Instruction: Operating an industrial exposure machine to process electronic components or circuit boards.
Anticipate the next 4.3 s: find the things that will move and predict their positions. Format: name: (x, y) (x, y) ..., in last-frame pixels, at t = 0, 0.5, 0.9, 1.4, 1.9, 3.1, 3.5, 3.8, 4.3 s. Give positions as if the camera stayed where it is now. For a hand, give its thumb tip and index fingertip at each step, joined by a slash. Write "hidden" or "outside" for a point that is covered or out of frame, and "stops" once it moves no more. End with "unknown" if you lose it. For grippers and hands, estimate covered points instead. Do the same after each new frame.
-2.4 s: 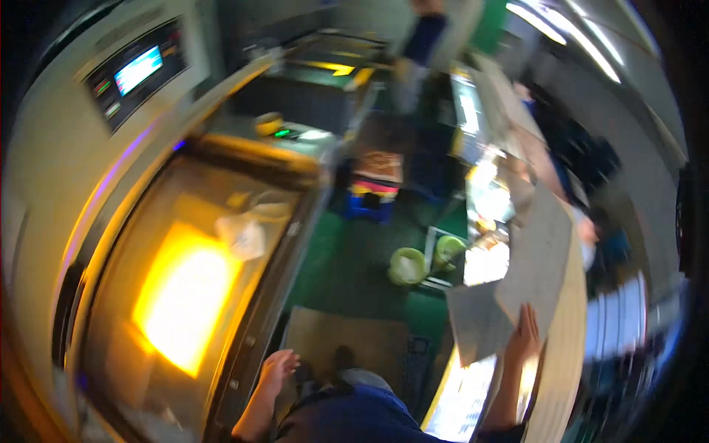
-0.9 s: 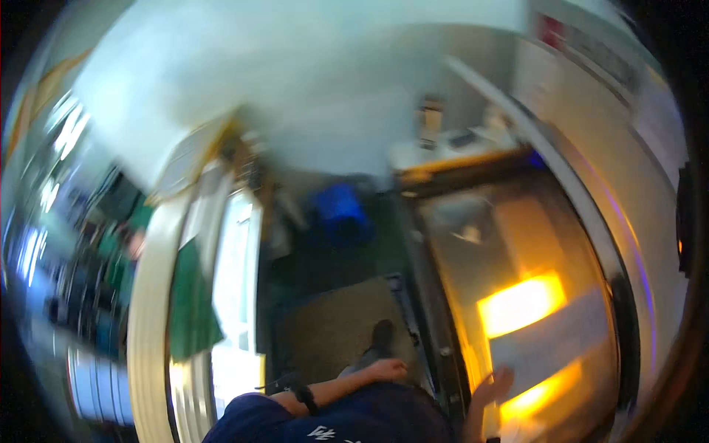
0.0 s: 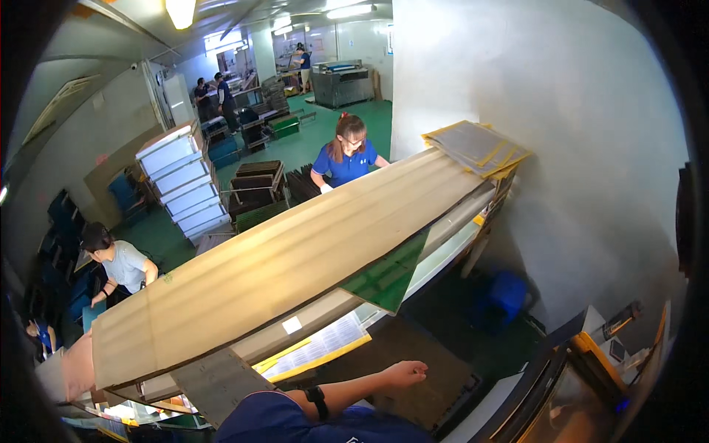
large dark perforated circuit panel: hidden (369, 159) (369, 159) (356, 236) (509, 359) outside outside stops
left hand: (424, 378)/(426, 370) (438, 356)/(440, 347) (411, 336)/(416, 324) (365, 343)/(373, 336) (448, 348)/(452, 337) (525, 430)/(538, 433) (523, 429)/(532, 430) (478, 438)/outside outside

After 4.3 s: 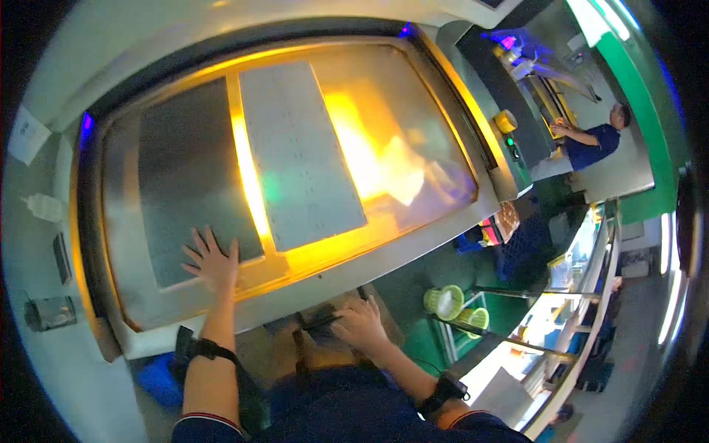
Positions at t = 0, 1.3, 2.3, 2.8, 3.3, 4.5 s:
framed transparent lid with handle: (282, 172) (275, 198) stops
yellow squeegee with teal edge: hidden (408, 310) (238, 306) (178, 104) (184, 215) (207, 85)
left hand: (235, 244)/(207, 230) (250, 239)/(221, 223) (205, 335)/(203, 303) (144, 137)/(155, 115) (154, 243)/(158, 210) (167, 117)/(179, 99)
right hand: (339, 325)/(339, 312) (417, 343)/(417, 343) (292, 301)/(269, 285) (225, 102)/(204, 89) (244, 209)/(220, 191) (252, 83)/(234, 71)

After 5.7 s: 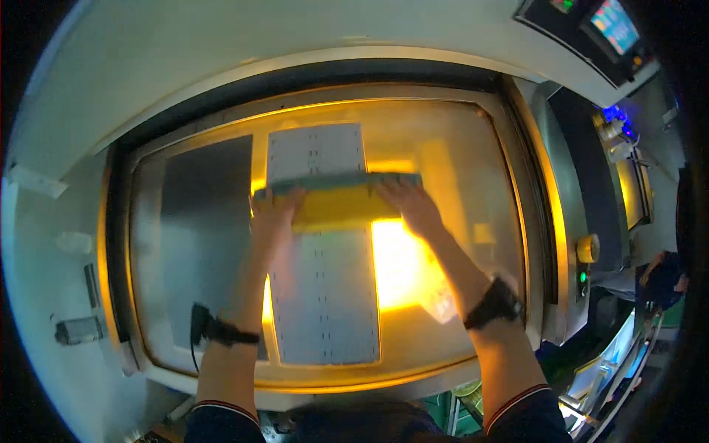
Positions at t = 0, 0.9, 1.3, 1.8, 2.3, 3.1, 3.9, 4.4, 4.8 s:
framed transparent lid with handle: hidden hidden hidden hidden hidden hidden hidden (312, 165) (311, 237)
yellow squeegee with teal edge: (338, 203) (336, 363) (339, 339) (330, 371) (300, 159) (302, 340) (332, 309) (349, 297) (349, 297)
left hand: (289, 222)/(300, 192) (294, 397)/(310, 371) (294, 387)/(309, 358) (283, 399)/(297, 373) (236, 178)/(250, 149) (257, 355)/(266, 328) (290, 342)/(296, 323) (301, 312)/(306, 302) (255, 376)/(276, 379)
right hand: (400, 207)/(381, 187) (417, 379)/(401, 369) (552, 291)/(578, 282) (387, 396)/(381, 375) (345, 161)/(328, 140) (346, 345)/(335, 323) (399, 388)/(415, 365) (405, 414)/(411, 404) (426, 400)/(428, 391)

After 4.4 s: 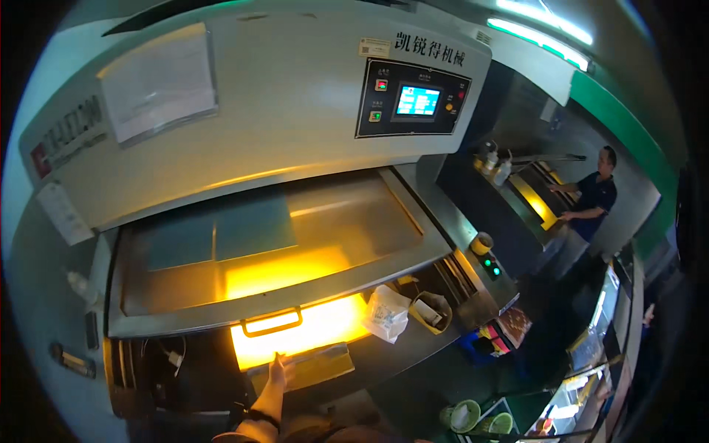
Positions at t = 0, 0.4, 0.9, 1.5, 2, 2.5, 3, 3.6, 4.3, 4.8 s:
framed transparent lid with handle: (271, 249) (277, 276) (279, 337) (250, 230) stops
teal circuit panel: (181, 241) (181, 241) (181, 241) (181, 241) (188, 309) (222, 340) (290, 312) (323, 409) hidden hidden
teal circuit panel: (255, 227) (255, 227) (255, 227) (255, 227) (316, 299) (319, 332) (299, 309) (329, 417) hidden hidden
left hand: (278, 357)/(281, 354) (247, 404)/(265, 394) (216, 438)/outside (222, 345)/(226, 327) (165, 355)/(151, 353) (196, 362)/(195, 361) (259, 354)/(254, 345) (226, 357)/(229, 346) outside unknown
right hand: outside/(410, 440) (422, 427)/(421, 422) (397, 410)/(392, 406) (337, 324)/(350, 308) (365, 333)/(389, 326) (359, 342)/(380, 336) (352, 329)/(370, 334) outside outside outside

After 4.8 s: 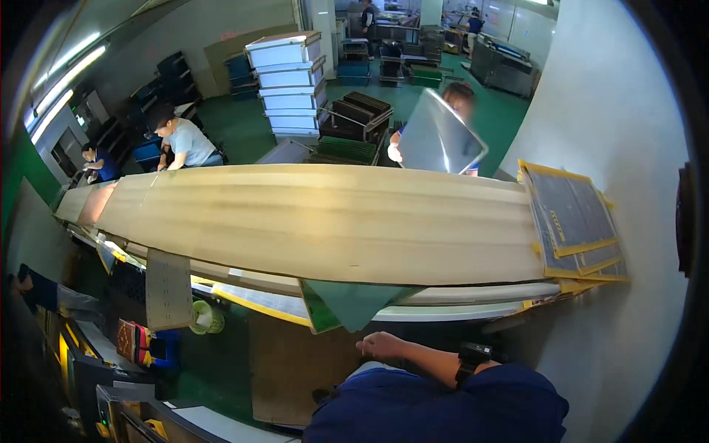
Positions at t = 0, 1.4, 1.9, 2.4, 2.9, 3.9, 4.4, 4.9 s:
small dark circuit panel: (441, 137) (318, 261) (225, 327) outside outside outside outside outside
left hand: outside (205, 345)/(221, 325) (237, 410)/(232, 399) outside outside outside outside outside
right hand: (356, 346)/(365, 353) (339, 328)/(339, 330) (315, 346)/(318, 348) (290, 426)/(283, 422) outside outside outside outside

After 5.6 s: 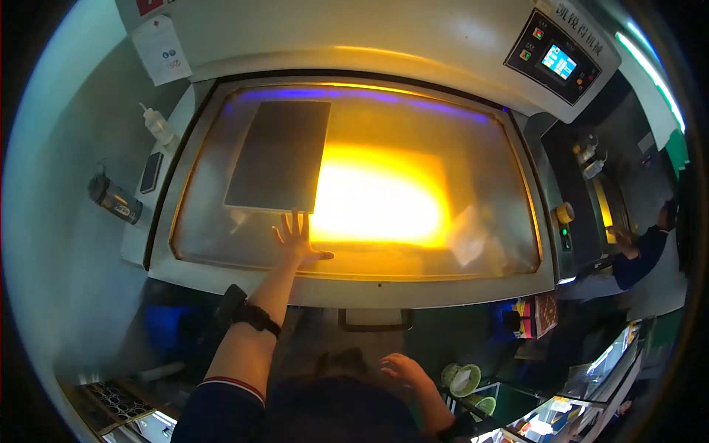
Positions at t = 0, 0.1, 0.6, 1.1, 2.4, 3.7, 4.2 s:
yellow squeegee with teal edge: hidden hidden hidden (368, 295) (311, 270) (283, 138) (289, 180)
left hand: (328, 259)/(302, 214) (325, 261)/(297, 215) (324, 270)/(296, 218) (313, 263)/(285, 212) (259, 282)/(263, 256) (239, 143)/(252, 127) (248, 186)/(261, 166)
right hand: (382, 366)/(382, 359) (390, 345)/(390, 337) (398, 308)/(400, 301) (401, 322)/(405, 313) (367, 278)/(354, 262) (321, 148)/(314, 130) (345, 190)/(332, 173)

